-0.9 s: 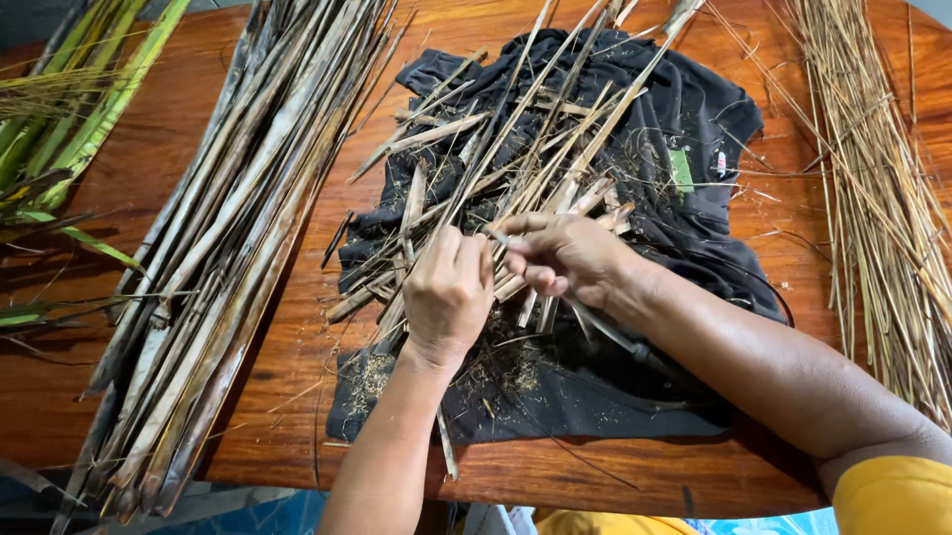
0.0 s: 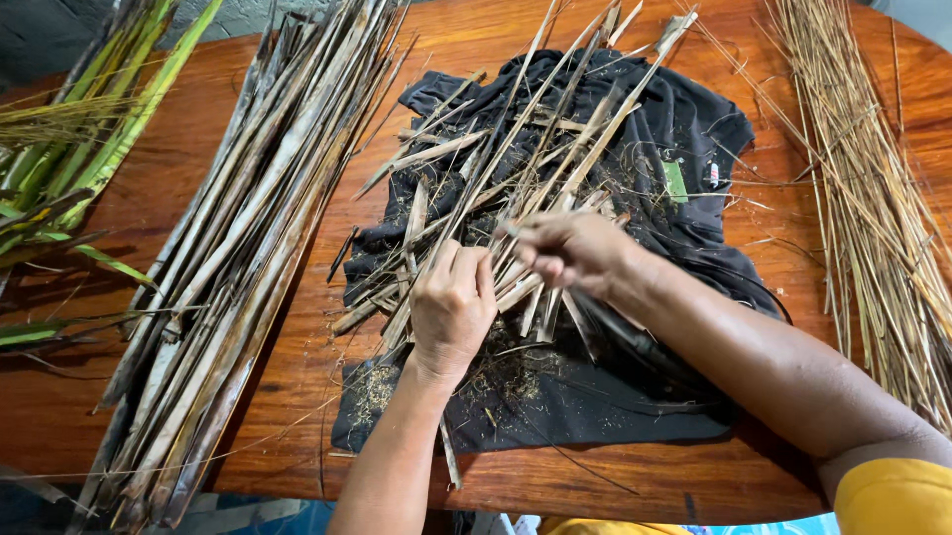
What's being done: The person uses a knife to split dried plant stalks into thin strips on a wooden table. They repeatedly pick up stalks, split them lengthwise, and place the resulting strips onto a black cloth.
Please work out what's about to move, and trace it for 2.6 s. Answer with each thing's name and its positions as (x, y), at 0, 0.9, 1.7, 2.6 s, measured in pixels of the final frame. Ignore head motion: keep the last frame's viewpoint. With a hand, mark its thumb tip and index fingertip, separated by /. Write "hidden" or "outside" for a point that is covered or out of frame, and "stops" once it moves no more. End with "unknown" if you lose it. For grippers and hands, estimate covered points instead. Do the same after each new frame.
knife: (573, 294) (603, 260) (604, 257) (581, 301)
thin dried stalk strip: (390, 354) (390, 342) (387, 337) (393, 333)
right hand: (524, 235)/(515, 236) (560, 199)/(546, 187) (565, 191)/(556, 175) (531, 230)/(521, 228)

